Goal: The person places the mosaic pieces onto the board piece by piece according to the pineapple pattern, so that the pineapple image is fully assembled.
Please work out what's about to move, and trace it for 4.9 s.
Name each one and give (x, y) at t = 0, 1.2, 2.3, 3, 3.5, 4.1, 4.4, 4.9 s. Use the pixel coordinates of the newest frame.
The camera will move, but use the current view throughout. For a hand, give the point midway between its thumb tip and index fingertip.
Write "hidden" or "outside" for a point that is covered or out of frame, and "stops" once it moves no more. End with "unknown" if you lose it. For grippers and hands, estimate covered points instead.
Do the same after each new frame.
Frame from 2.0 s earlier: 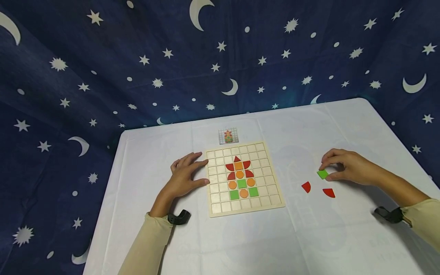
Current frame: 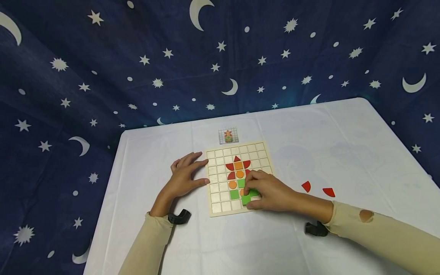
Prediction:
red quarter-circle tile: (307, 186) (307, 186) (306, 185) (289, 183) (265, 199) (254, 202) stops
right hand: (248, 204) (251, 206) (308, 189) (291, 184) (269, 198) (261, 202) stops

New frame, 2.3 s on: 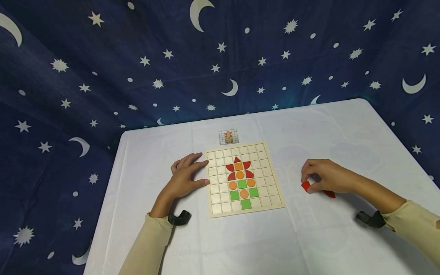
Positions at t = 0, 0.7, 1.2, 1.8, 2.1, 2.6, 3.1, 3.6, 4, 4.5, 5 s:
red quarter-circle tile: (306, 186) (289, 184) (265, 199) (255, 203) stops
red quarter-circle tile: (330, 194) (330, 194) (330, 194) (330, 194) (330, 194) (330, 194) (330, 194) (321, 184) (298, 173) (257, 185) (238, 199)
right hand: (308, 190) (291, 185) (269, 199) (261, 202) (261, 204) (262, 204) (302, 188) (322, 188) (298, 176) (260, 185) (240, 200)

